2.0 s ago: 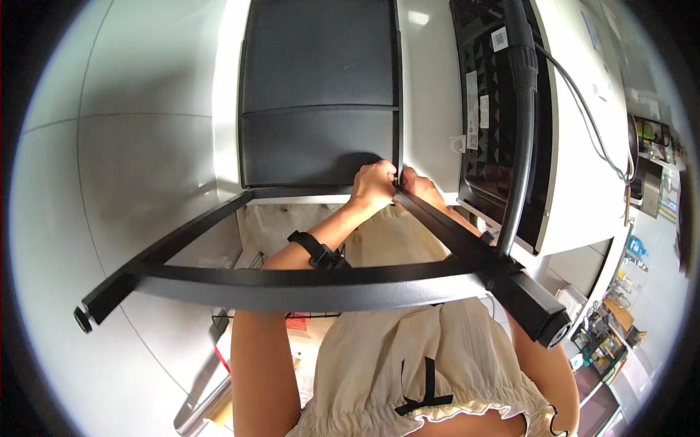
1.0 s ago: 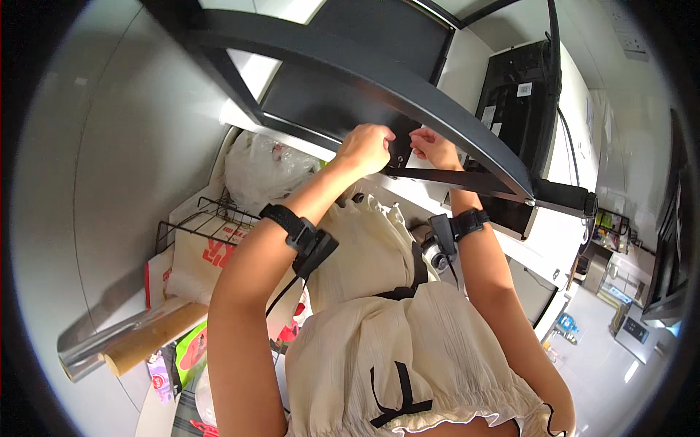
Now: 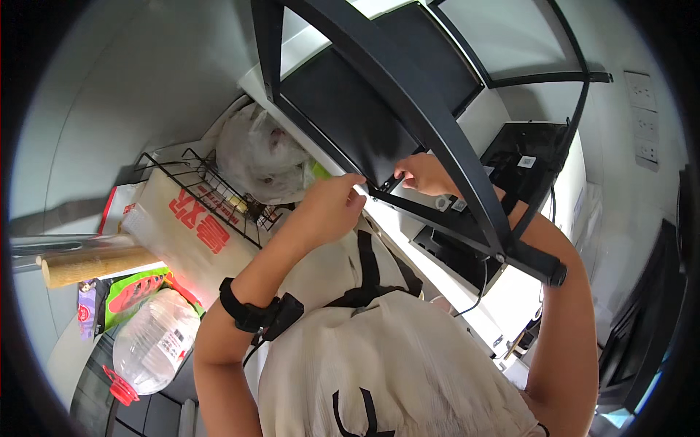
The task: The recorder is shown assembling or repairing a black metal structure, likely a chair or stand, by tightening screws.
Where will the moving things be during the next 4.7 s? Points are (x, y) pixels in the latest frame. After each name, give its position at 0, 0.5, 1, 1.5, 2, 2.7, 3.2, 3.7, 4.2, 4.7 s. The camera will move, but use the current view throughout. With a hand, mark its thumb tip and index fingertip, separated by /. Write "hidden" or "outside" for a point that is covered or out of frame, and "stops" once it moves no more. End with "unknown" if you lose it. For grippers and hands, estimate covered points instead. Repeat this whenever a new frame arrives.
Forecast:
black metal rack: (377, 98) (377, 98) (377, 98) (377, 98) (377, 98) (377, 98) (364, 94) stops
small black knob nut: hidden hidden hidden hidden hidden (379, 162) (381, 188) (384, 190) hidden hidden
left hand: (362, 200)/(361, 183) (373, 197)/(364, 173) (369, 197)/(355, 184) (364, 202)/(359, 201) (371, 195)/(372, 198) (372, 190)/(373, 197) (372, 200)/(367, 194) stops
right hand: (405, 184)/(399, 176) (446, 164)/(438, 168) (471, 174)/(459, 167) (391, 179)/(387, 176) (385, 184)/(385, 183) (384, 164)/(378, 158) (386, 185)/(383, 181) (390, 187)/(385, 183) stops

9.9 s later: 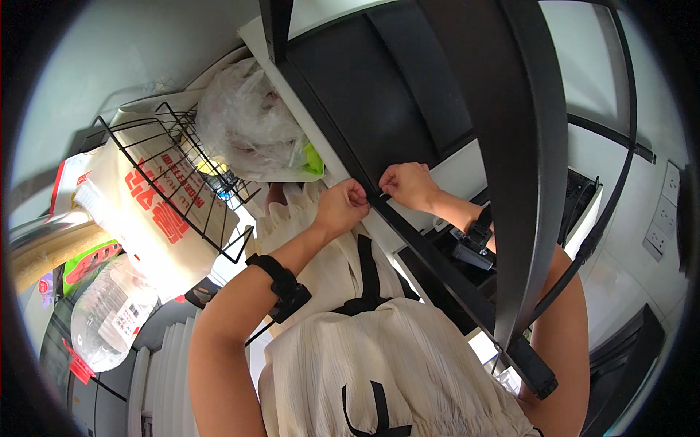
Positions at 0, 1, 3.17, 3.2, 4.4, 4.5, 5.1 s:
left hand: (366, 207)/(362, 198) (365, 206)/(368, 213) (356, 207)/(359, 216) stops
right hand: (391, 186)/(388, 184) (384, 189)/(382, 188) (378, 195)/(372, 191) (378, 195)/(372, 191) (379, 198)/(376, 193) stops

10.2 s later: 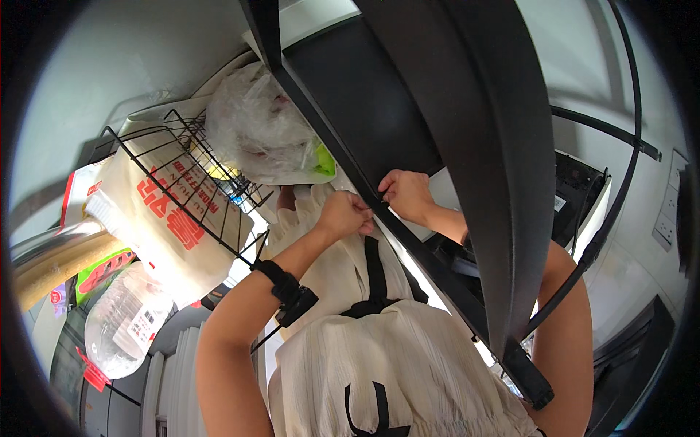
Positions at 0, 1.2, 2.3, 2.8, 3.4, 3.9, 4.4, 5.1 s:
left hand: (370, 213)/(367, 215) (371, 211)/(365, 211) (367, 210)/(366, 211) (368, 211)/(365, 209) (365, 212)/(366, 207) (370, 207)/(375, 216) (356, 210)/(356, 206) (366, 218)/(360, 211)

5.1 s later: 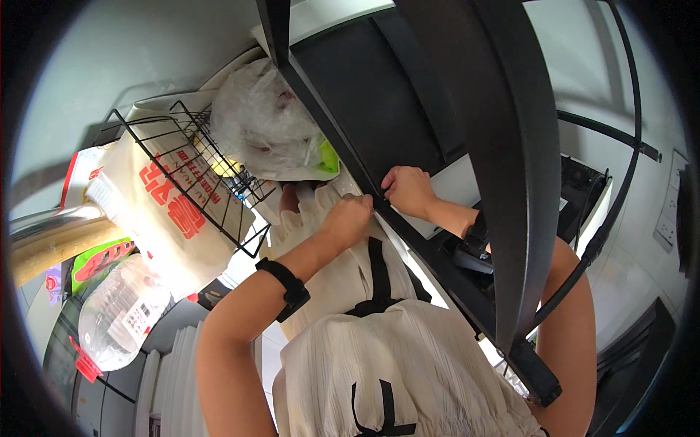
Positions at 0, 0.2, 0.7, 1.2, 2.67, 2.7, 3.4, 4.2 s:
black metal rack: (401, 103) (408, 102) (406, 102) (405, 102) (410, 107) (409, 107) (415, 95) (475, 104)
left hand: (369, 216)/(363, 209) (369, 212)/(366, 207) (375, 207)/(374, 214) (375, 208)/(373, 212) (401, 217)/(397, 215) (401, 216)/(398, 213) (402, 210)/(390, 211) (389, 240)/(396, 226)
right hand: (391, 191)/(390, 186) (394, 188)/(396, 185) (388, 192)/(392, 187) (389, 194)/(397, 184) (391, 197)/(398, 184) (391, 197)/(398, 184) (388, 199)/(393, 183) (545, 271)/(547, 249)

